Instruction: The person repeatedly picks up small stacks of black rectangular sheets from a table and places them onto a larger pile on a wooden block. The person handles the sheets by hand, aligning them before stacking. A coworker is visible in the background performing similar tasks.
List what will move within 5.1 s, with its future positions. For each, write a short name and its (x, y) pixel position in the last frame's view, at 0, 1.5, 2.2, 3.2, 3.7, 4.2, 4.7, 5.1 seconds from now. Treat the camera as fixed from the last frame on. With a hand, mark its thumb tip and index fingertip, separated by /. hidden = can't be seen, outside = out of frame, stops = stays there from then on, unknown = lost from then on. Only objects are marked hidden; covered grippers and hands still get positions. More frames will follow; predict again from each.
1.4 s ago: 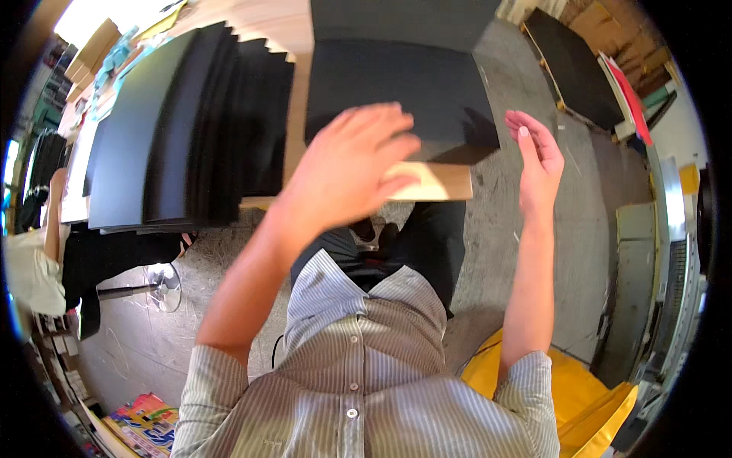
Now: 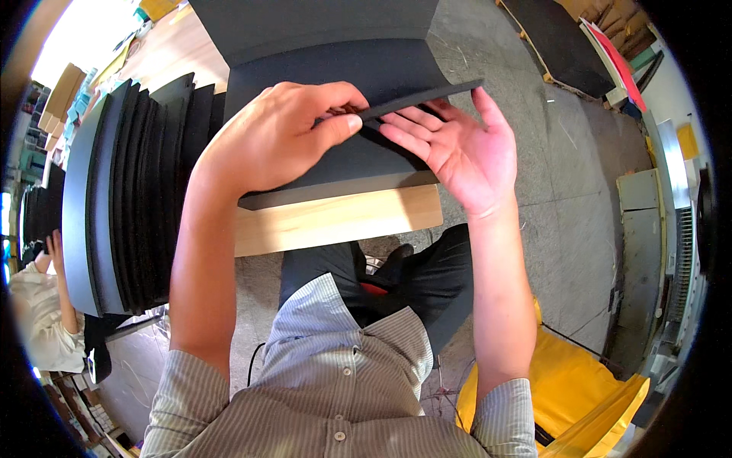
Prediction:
small stack of black sheets: (349, 87) (341, 124) (338, 128) (340, 130) (341, 131) (368, 112) (380, 102) (378, 103)
left hand: (352, 123)/(352, 104) (353, 158)/(363, 119) (356, 159)/(364, 121) (351, 159)/(362, 117) (352, 158)/(365, 113) (336, 160)/(351, 109) (341, 162)/(344, 108) (347, 161)/(343, 110)
right hand: (486, 83)/(413, 87) (491, 102)/(445, 82) (495, 103)/(448, 85) (498, 103)/(450, 83) (498, 104)/(453, 82) (486, 108)/(437, 82) (484, 108)/(437, 80) (477, 110)/(429, 84)

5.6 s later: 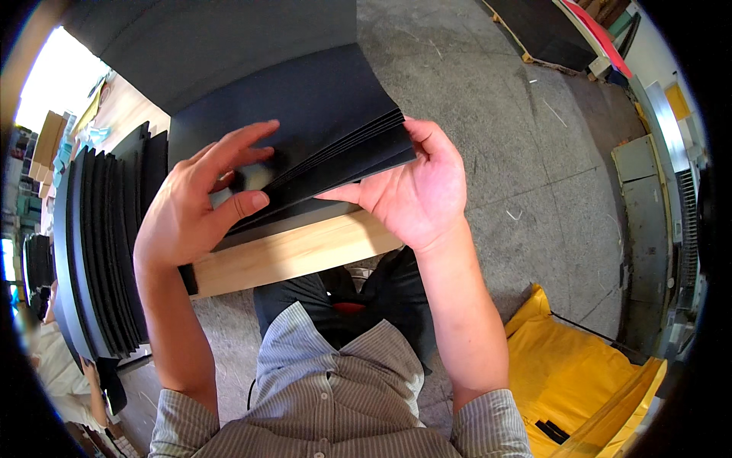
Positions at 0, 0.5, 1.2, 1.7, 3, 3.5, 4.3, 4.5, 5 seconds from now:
small stack of black sheets: (288, 133) (290, 129) (286, 132) (286, 133) (277, 132) (273, 128) (273, 126) stops
left hand: (272, 196)/(267, 131) (260, 191)/(282, 171) (272, 202)/(288, 161) (270, 202)/(279, 148) (270, 198)/(280, 155) (270, 197)/(280, 156) (270, 194)/(279, 156) (269, 195)/(278, 157) (262, 187)/(276, 151)
right hand: (408, 116)/(345, 102) (402, 103)/(347, 99) (411, 102)/(353, 92) (417, 95)/(352, 91) (419, 97)/(358, 89) (414, 101)/(360, 94) (418, 104)/(365, 96) (417, 101)/(362, 94) (414, 103)/(348, 98)

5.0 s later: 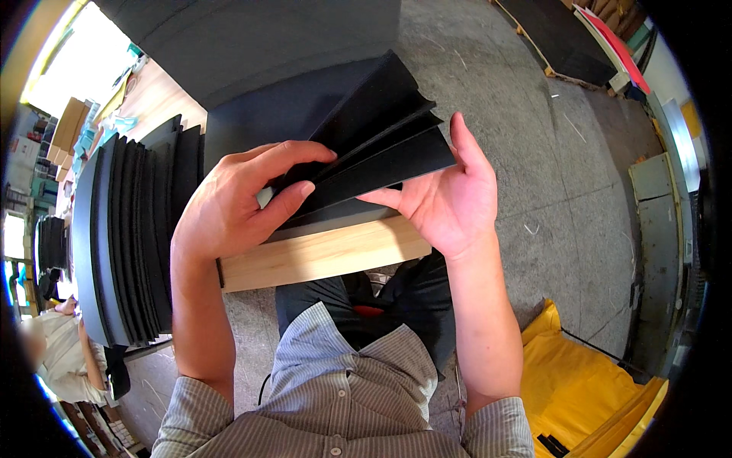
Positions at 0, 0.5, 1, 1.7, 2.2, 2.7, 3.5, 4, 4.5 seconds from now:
left hand: (307, 188)/(323, 153) (324, 208)/(333, 161) (316, 199)/(344, 156) (308, 208)/(327, 146) (315, 209)/(329, 143) (314, 203)/(330, 144) stops
right hand: (454, 118)/(393, 109) (434, 144)/(399, 125) (450, 119)/(392, 107) (468, 110)/(401, 102) unknown

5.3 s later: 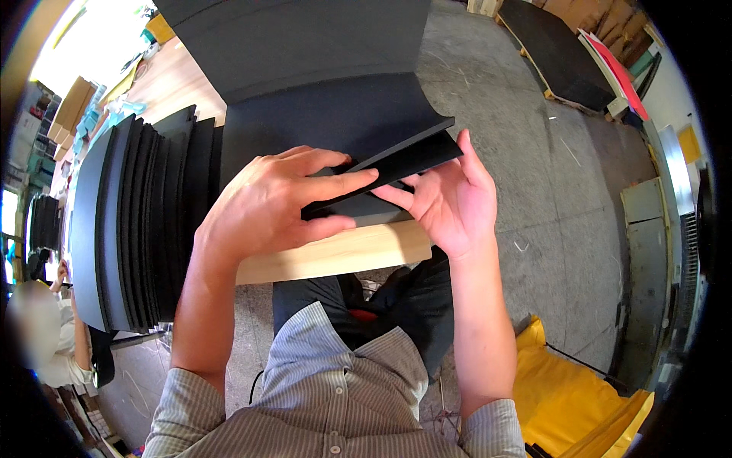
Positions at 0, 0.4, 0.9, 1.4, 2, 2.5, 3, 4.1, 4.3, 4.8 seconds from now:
small stack of black sheets: (334, 133) (330, 140) (339, 158) (340, 158) (338, 154) (337, 160) (342, 158) (345, 155) (344, 155) (338, 146)
left hand: (333, 210)/(366, 174) (337, 220)/(373, 182) (335, 200)/(377, 171) (331, 207)/(375, 161) (330, 201)/(371, 161) (336, 216)/(371, 192) (329, 214)/(366, 184) (325, 201)/(365, 184) (322, 195)/(365, 179) (320, 195)/(363, 171)
right hand: (465, 130)/(413, 120) (491, 149)/(448, 147) (499, 155)/(449, 149) (476, 158)/(457, 152) (479, 153)/(456, 148) (491, 157)/(457, 150) (510, 162)/(466, 148) (520, 173)/(485, 158) (522, 176)/(487, 160) (496, 157)/(442, 163)

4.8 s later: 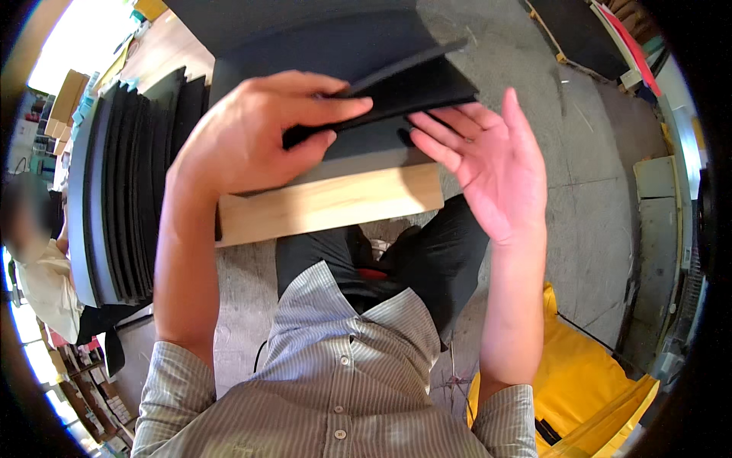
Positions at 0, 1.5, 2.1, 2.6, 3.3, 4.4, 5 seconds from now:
small stack of black sheets: (332, 78) (332, 40) (118, 120) (104, 222) (91, 215) (91, 192) (91, 192)
left hand: (315, 134)/(362, 104) (231, 119)/(221, 102) (138, 334)/(135, 316) (116, 301)/(141, 313) (105, 306)/(100, 280) (183, 338)/(158, 311) (360, 174)/(358, 130)
right hand: (514, 90)/(452, 97) (468, 83)/(476, 47) outside (120, 95)/(116, 86) (101, 126)/(116, 97) (311, 99)/(300, 66) (464, 166)/(473, 135)

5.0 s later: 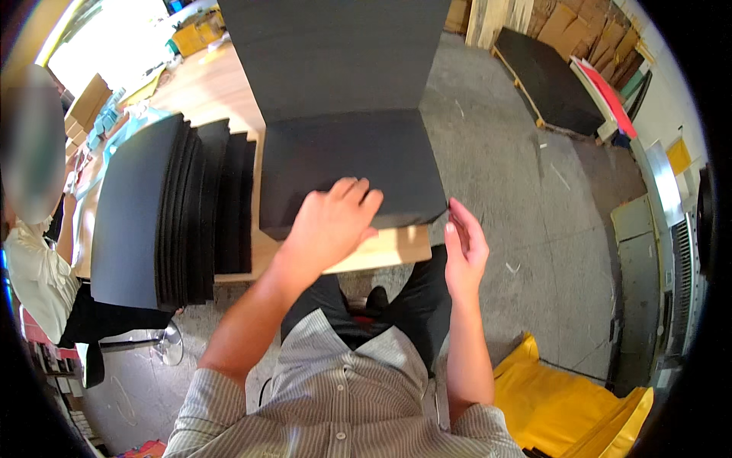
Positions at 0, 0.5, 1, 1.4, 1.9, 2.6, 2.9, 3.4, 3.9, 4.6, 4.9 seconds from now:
left hand: (374, 230)/(376, 198) (371, 221)/(370, 198) (371, 214)/(370, 193) (368, 218)/(370, 195) (368, 204)/(370, 189) (362, 190)/(370, 173) (358, 197)/(370, 171) (357, 197)/(370, 171) (367, 202)/(368, 175) (362, 202)/(368, 175) (358, 200)/(367, 174)
right hand: (448, 226)/(455, 204) (442, 225)/(452, 201) (442, 225)/(453, 201) (441, 224)/(450, 203) (444, 223)/(453, 203) (461, 153)/(411, 140) (461, 156)/(415, 138) (467, 155)/(413, 136) (470, 157)/(417, 138) stops

